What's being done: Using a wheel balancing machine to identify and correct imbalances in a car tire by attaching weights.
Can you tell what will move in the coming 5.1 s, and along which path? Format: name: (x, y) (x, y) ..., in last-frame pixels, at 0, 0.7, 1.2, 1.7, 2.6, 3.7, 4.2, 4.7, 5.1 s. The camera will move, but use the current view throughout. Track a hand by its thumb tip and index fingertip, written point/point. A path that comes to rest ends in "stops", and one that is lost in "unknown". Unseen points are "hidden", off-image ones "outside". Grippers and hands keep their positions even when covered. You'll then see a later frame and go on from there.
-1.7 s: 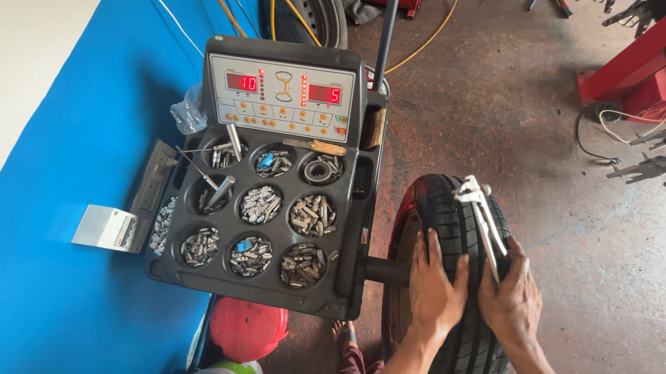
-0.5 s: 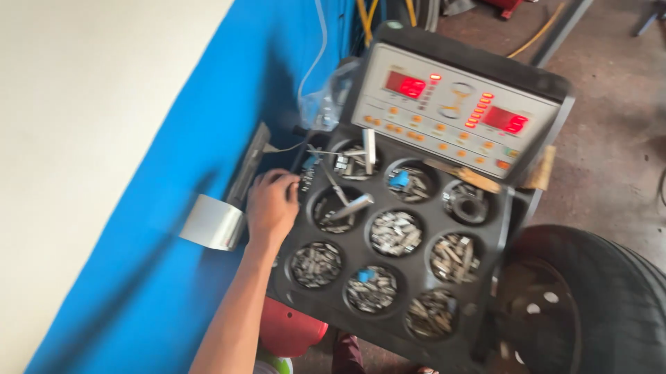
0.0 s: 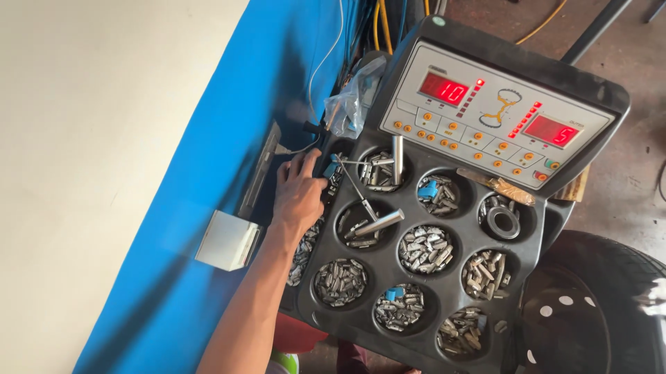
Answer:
metal wheel weight pliers: hidden (612, 347) outside outside outside outside outside outside outside
small metal clip-on wheel weight: hidden hidden hidden (579, 318) outside outside hidden hidden hidden
left hand: (312, 201)/(325, 189) (318, 202)/(328, 184) (320, 184)/(317, 176) (575, 321)/(580, 312) outside outside outside outside outside/(614, 373)

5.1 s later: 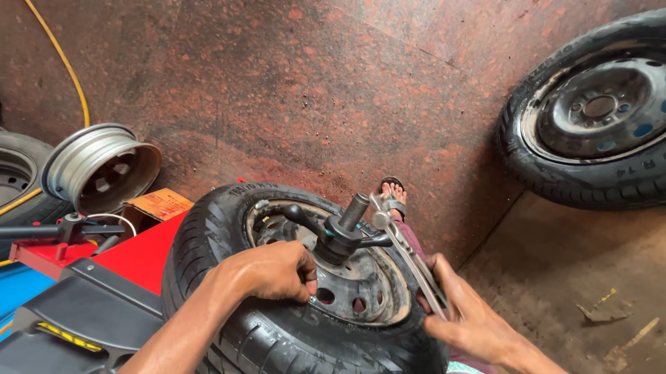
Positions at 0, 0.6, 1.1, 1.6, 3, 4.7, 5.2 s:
metal wheel weight pliers: (406, 252) (381, 283) (377, 283) (378, 280) (362, 306) hidden hidden
left hand: (303, 300)/(305, 293) (303, 300)/(308, 286) (300, 298)/(303, 268) (300, 297)/(302, 269) (255, 285)/(245, 273) outside unknown
right hand: (427, 320)/(418, 271) (398, 329)/(381, 284) (395, 339)/(377, 290) (399, 330)/(391, 294) outside/(357, 332) unknown

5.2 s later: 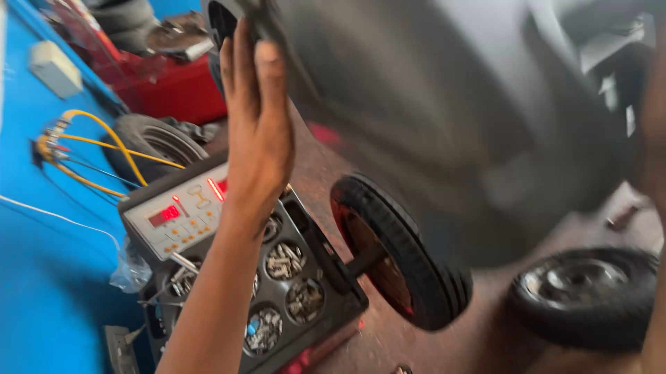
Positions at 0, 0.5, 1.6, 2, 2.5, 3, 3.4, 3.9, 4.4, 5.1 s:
dark gray wheel balancer hood: (458, 114) (506, 217) (466, 172) (457, 169) (472, 175) (477, 181) (473, 180) (475, 174) (476, 180) (478, 160)
left hand: (276, 66)/(244, 22) (418, 213)/(411, 130) (427, 240)/(427, 181) (422, 223)/(417, 178) (421, 214)/(416, 175) (419, 212)/(415, 175) (419, 210)/(417, 174) (419, 207)/(418, 172) (418, 205)/(417, 171) (422, 201)/(422, 169)

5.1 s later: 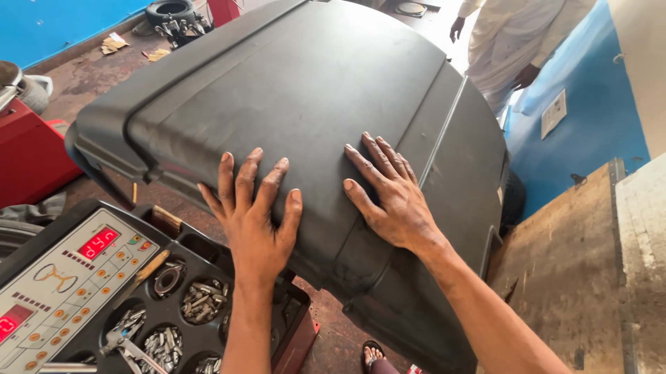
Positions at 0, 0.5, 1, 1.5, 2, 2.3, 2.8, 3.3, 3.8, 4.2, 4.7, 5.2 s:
black car tire on steel rim: (294, 299) (294, 299) (294, 299) (294, 299) (294, 299) (294, 299) (294, 299) (294, 299) (294, 299) (294, 299) (307, 190) (305, 195)
dark gray wheel balancer hood: (328, 140) (329, 139) (330, 144) (333, 141) (335, 159) (335, 154) (328, 158) (349, 152) (333, 139) (169, 20) hidden hidden
left hand: (298, 193)/(286, 165) (297, 195)/(285, 167) (296, 195)/(284, 168) (296, 195)/(283, 169) (299, 199)/(283, 172) (302, 200)/(286, 174) (331, 235)/(290, 198) (397, 295)/(339, 300) (303, 222)/(272, 227) (257, 192)/(266, 218) (335, 178)/(300, 175) (347, 192)/(324, 186)
right hand: (347, 185)/(348, 148) (347, 185)/(349, 147) (346, 185)/(349, 149) (346, 186)/(348, 150) (347, 189)/(349, 154) (348, 190)/(351, 155) (351, 193)/(352, 157) (372, 193)/(373, 173) (461, 194)/(455, 156) outside (240, 67)/(232, 62) (270, 124)/(269, 124)

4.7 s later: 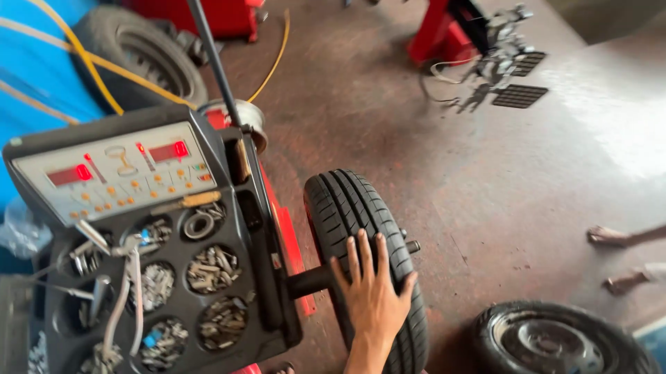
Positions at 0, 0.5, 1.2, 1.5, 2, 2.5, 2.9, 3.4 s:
black car tire on steel rim: (366, 270) (371, 250) (358, 242) (357, 239) (363, 223) (364, 225) (382, 233) (354, 220)
black wing nut: (405, 245) (405, 245) (405, 245) (405, 245) (405, 245) (405, 245) (405, 266) (398, 263)
left hand: (413, 276)/(377, 238) (416, 297)/(395, 268) (411, 276)/(381, 241) (410, 269)/(379, 236) (408, 240)/(374, 203) (399, 229)/(369, 193) (384, 181)/(356, 171) (408, 229)/(388, 207)
right hand: (409, 66)/(405, 50) (399, 140)/(399, 137) (443, 128)/(444, 101) (418, 160)/(433, 131) (400, 211)/(412, 187) (406, 269)/(412, 255) (419, 287)/(419, 286) (384, 248)/(383, 245)

